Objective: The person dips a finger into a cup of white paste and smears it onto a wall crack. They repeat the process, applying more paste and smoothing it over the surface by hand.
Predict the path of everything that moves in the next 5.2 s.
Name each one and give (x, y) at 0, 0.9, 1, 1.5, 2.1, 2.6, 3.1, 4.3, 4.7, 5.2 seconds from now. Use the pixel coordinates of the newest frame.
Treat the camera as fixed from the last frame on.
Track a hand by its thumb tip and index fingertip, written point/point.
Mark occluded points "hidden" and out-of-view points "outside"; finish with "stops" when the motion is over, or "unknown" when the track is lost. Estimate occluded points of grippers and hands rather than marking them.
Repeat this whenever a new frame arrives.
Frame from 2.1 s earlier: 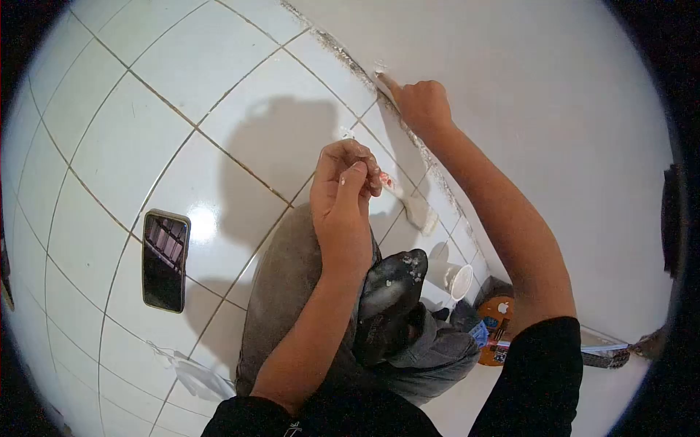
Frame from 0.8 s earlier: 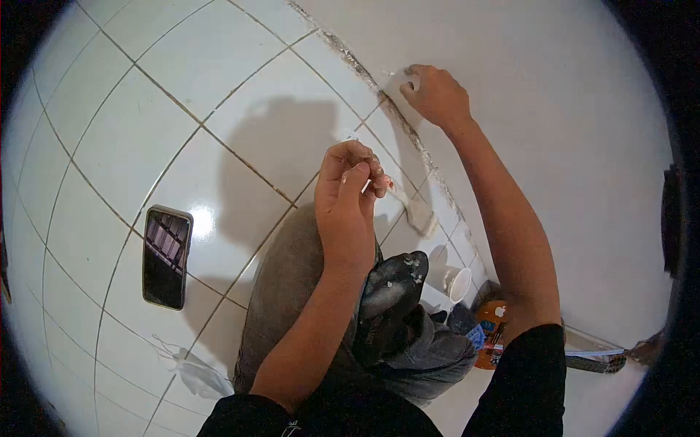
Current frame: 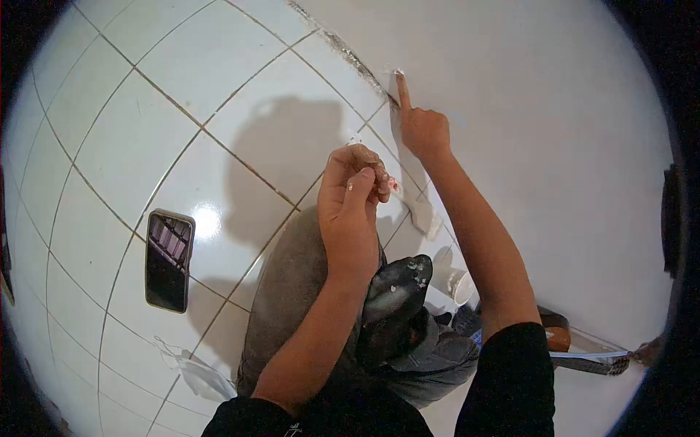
right hand: (405, 113)/(402, 75) (414, 115)/(393, 78) (410, 113)/(394, 73) (402, 108)/(380, 77) (420, 116)/(397, 82) (420, 105)/(394, 69) (413, 113)/(389, 87) (420, 110)/(395, 75) (428, 106)/(407, 78) (398, 103)/(397, 84)

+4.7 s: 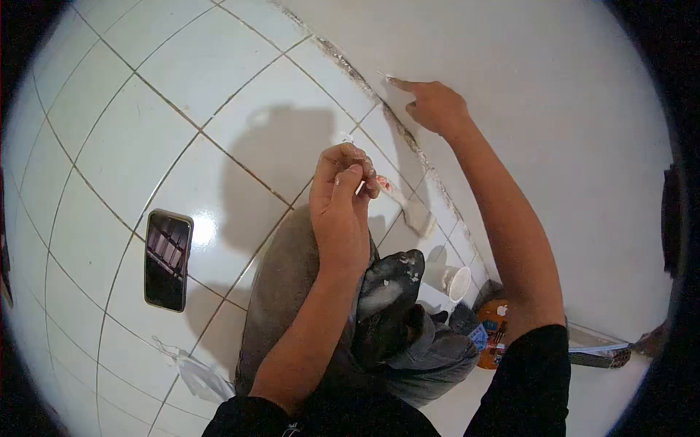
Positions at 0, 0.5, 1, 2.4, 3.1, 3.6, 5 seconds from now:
left hand: (359, 168)/(358, 155) (360, 168)/(360, 155) (358, 166)/(357, 155) (361, 167)/(363, 158) (363, 166)/(362, 154) (395, 187)/(412, 185) (383, 160)/(373, 132)
right hand: (417, 107)/(396, 80) (388, 105)/(387, 86) (381, 94)/(380, 69) (394, 112)/(374, 77) (386, 126)/(397, 102) (491, 189)/(461, 144) (415, 152)/(451, 111)

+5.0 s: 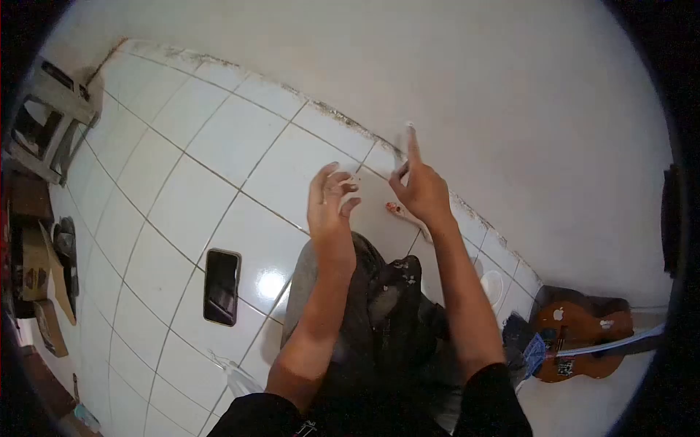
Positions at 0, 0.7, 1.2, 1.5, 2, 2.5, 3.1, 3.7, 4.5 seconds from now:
left hand: (337, 182)/(336, 165) (338, 188)/(344, 173) (340, 189)/(345, 174) (338, 186)/(344, 174) (362, 198)/(370, 203) (419, 252)/(414, 253) (437, 236)/(432, 234) unknown
right hand: (392, 172)/(413, 127) (384, 161)/(361, 129) (388, 151)/(367, 127) (387, 149)/(366, 121) (440, 198)/(405, 159) (586, 327)/(587, 301) (561, 329)/(559, 310) (545, 311)/(541, 297) (537, 303)/(531, 289)

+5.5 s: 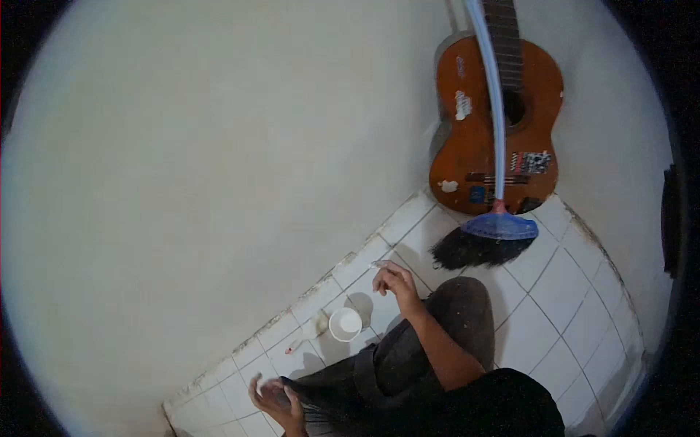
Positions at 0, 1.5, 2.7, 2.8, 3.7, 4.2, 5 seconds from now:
left hand: (292, 388)/(255, 381) (280, 250)/(270, 236) (286, 280)/(295, 263) (288, 279)/(296, 260) (270, 356)/(274, 350) (276, 358)/(280, 352) (263, 357)/(267, 352)
right hand: (385, 272)/(374, 267) (370, 286)/(362, 279) (368, 286)/(360, 279) (368, 286)/(360, 279) (353, 297)/(351, 286) (362, 303)/(358, 293) (255, 343)/(244, 316)

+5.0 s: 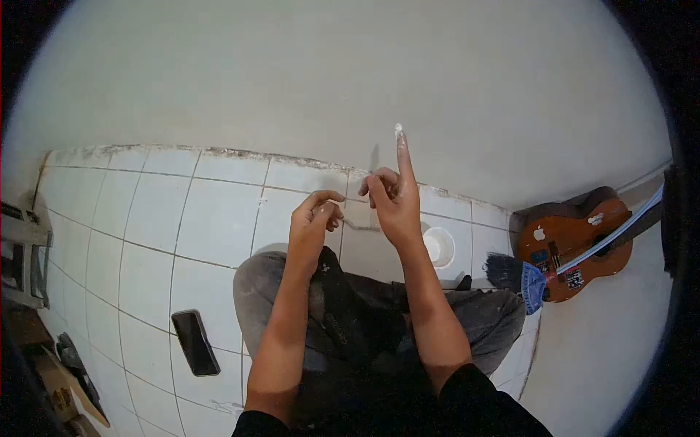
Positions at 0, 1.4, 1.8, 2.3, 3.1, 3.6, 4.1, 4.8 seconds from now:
left hand: (332, 202)/(340, 200) (322, 210)/(335, 207) (301, 216)/(311, 211) (308, 213)/(317, 209) (318, 206)/(327, 204) stops
right hand: (370, 178)/(398, 135) (345, 126)/(379, 96) (343, 114)/(351, 108) (393, 172)/(402, 112) (421, 146)/(399, 101) (427, 140)/(407, 97) (424, 142)/(401, 102) (420, 144)/(401, 100)

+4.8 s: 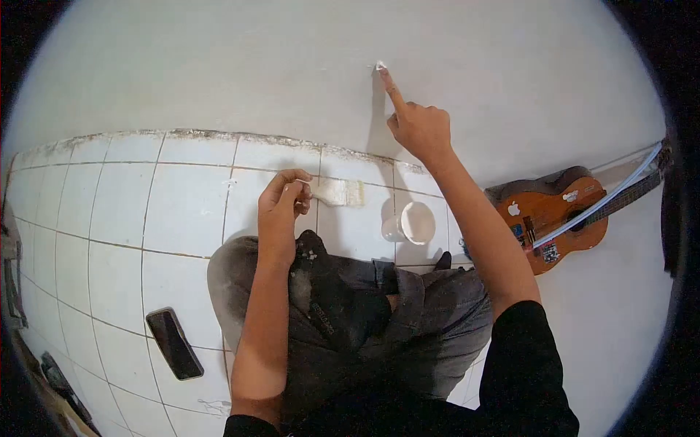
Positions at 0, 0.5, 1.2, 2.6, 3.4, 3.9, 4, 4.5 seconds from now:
right hand: (400, 117)/(384, 72) (391, 118)/(372, 73) (391, 124)/(379, 78) (403, 119)/(387, 78) (407, 134)/(405, 90) (447, 162)/(470, 126) (448, 159)/(470, 126) (467, 142)/(460, 120)

